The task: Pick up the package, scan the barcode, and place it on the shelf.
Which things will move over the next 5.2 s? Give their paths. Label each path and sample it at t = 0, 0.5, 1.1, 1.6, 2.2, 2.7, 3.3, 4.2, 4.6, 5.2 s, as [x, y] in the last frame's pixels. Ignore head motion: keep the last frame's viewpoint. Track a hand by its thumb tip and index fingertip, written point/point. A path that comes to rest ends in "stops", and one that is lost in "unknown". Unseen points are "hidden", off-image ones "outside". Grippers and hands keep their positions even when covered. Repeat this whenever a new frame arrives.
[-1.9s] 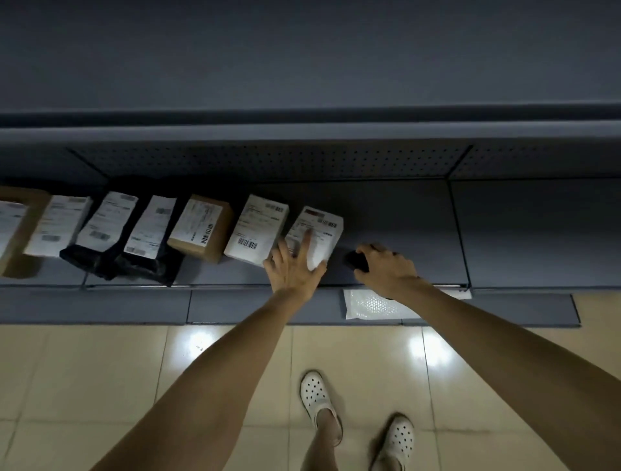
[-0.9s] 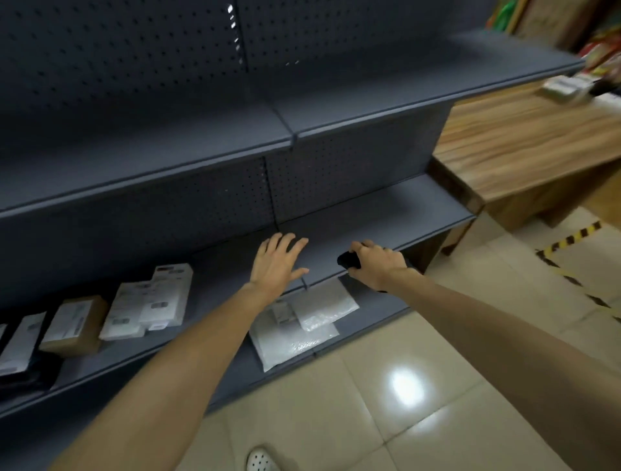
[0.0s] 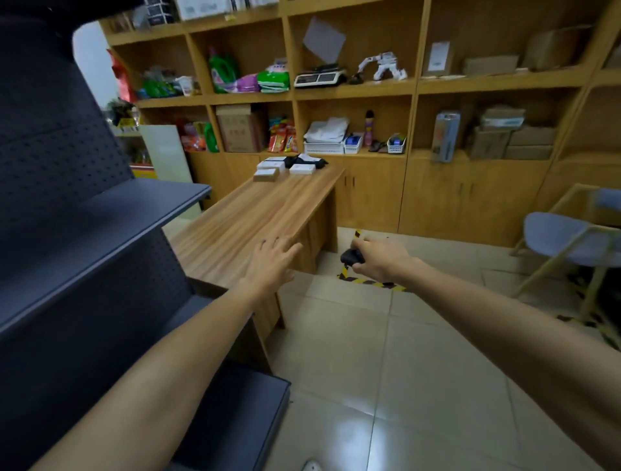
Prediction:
black handheld barcode scanner: [354, 258] [342, 189] [356, 148] [349, 145] [334, 147] [326, 149] [318, 155] [318, 131] [321, 119] [325, 120]
flat white labeled box: [303, 169] [303, 169] [303, 169] [303, 169] [303, 169] [307, 170] [306, 177] [303, 148] [302, 133] [306, 135]
left hand: [294, 272]/[298, 244] [309, 199]/[313, 183] [319, 158]/[322, 146] [312, 155]/[313, 144] [305, 165]/[306, 155] [301, 168]/[302, 159] [303, 176]/[300, 167] [306, 151]/[293, 138] [307, 137]/[294, 122] [312, 140]/[298, 125]
right hand: [351, 265]/[354, 251] [338, 192]/[342, 184] [354, 149]/[356, 145] [347, 146]/[347, 144] [333, 147]/[333, 147] [326, 150]/[323, 150] [320, 154]/[316, 155] [320, 131]/[314, 132] [323, 117]/[316, 118] [327, 119]/[321, 120]

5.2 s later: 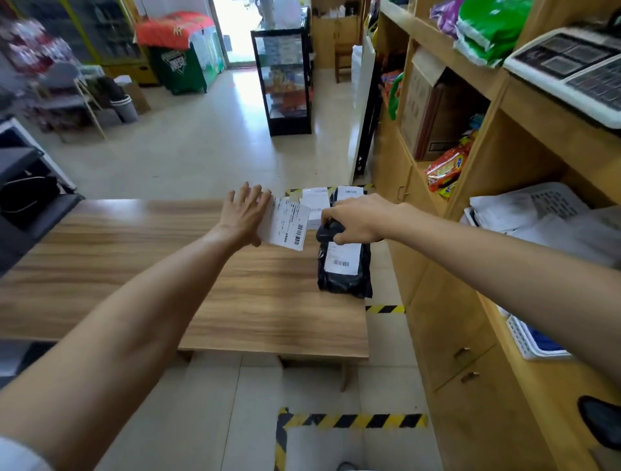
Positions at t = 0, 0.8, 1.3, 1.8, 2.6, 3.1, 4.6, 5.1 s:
black handheld barcode scanner: [331, 232] outside outside outside outside outside outside outside
flat white labeled box: [284, 222] outside outside outside outside outside outside outside
left hand: [255, 247]/[263, 192] outside outside outside outside outside outside outside
right hand: [334, 235]/[327, 221] outside outside outside outside outside outside outside

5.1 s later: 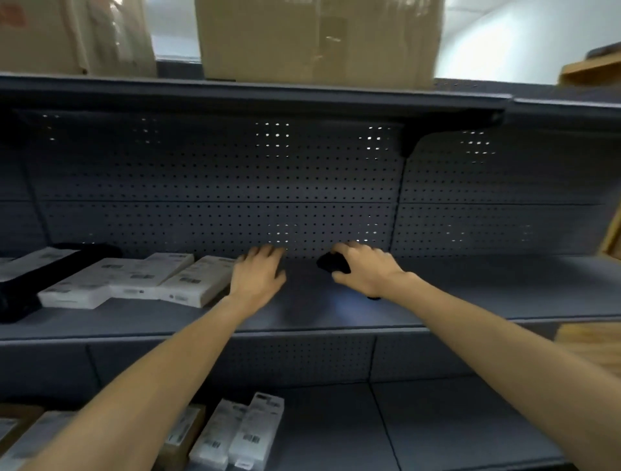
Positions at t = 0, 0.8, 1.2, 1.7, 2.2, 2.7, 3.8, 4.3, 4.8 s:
black handheld barcode scanner: [335, 263] outside outside outside outside outside outside outside outside
left hand: [280, 274]/[278, 257] outside outside outside outside outside outside outside outside
right hand: [333, 273]/[334, 249] outside outside outside outside outside outside outside outside

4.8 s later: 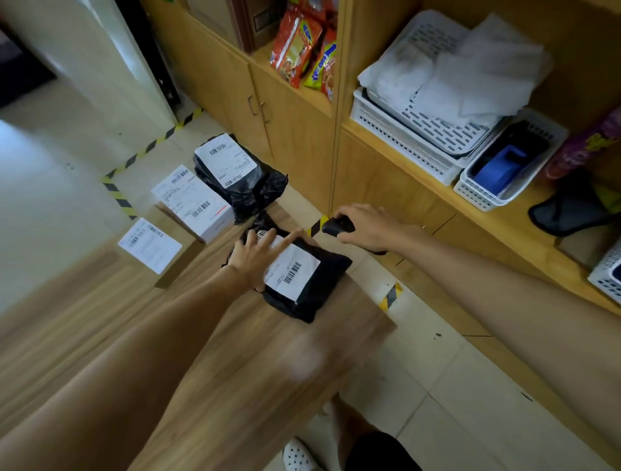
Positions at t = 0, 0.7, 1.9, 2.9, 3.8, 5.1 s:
black handheld barcode scanner: [342, 227] [184, 391] [132, 431] outside hidden hidden
black plastic mailer with white label: [291, 271] [112, 375] [33, 408] outside hidden hidden
left hand: [260, 288]/[295, 227] [95, 405]/[64, 322] [34, 433]/outside unknown
right hand: [336, 237]/[337, 219] [191, 406]/[193, 373] [145, 467]/[99, 407] outside unknown

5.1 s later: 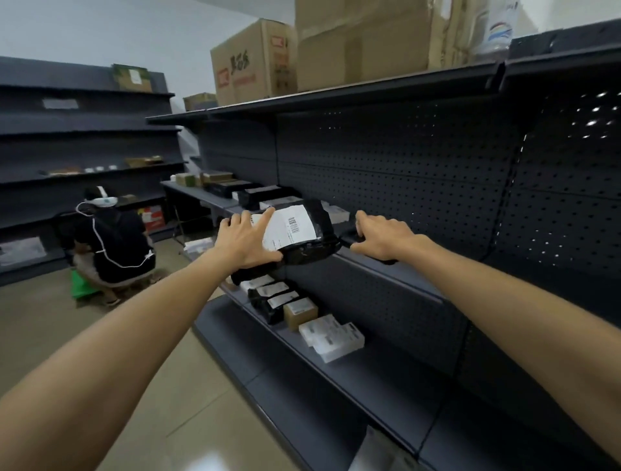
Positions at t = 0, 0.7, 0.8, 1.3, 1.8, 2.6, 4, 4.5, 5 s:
black handheld barcode scanner: [353, 240] [387, 222] [388, 222] [392, 234] [519, 328] hidden hidden hidden hidden
black plastic mailer with white label: [291, 232] [342, 218] [341, 217] [316, 212] [325, 214] hidden hidden hidden hidden
left hand: [283, 254]/[270, 204] [349, 229]/[341, 214] [350, 229]/[340, 217] [358, 230]/[365, 209] [447, 284]/[471, 257] unknown
right hand: [350, 244]/[361, 225] [383, 226]/[395, 216] [384, 227]/[396, 217] [387, 239]/[404, 228] [507, 333]/[542, 325] unknown

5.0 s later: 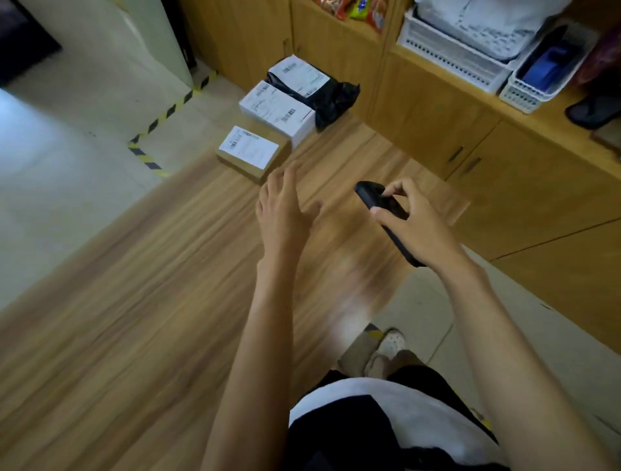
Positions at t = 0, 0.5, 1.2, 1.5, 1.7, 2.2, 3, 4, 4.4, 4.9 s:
black handheld barcode scanner: [387, 213] [330, 132] [320, 122] [326, 137] [329, 158] [361, 181] [368, 155] outside outside hidden
small brown cardboard box: [253, 151] [253, 151] [260, 171] [265, 182] [263, 190] [274, 190] [277, 214] outside outside hidden
left hand: [320, 202]/[298, 162] [294, 158]/[248, 127] [296, 165]/[242, 156] [301, 189]/[231, 175] [299, 211]/[232, 180] [309, 227]/[244, 193] [333, 218]/[249, 229] outside unknown
right hand: [373, 206]/[386, 197] [318, 130]/[323, 122] [312, 123]/[311, 114] [315, 140]/[315, 127] [316, 163]/[315, 146] [350, 184]/[342, 172] [358, 154]/[350, 143] outside outside unknown

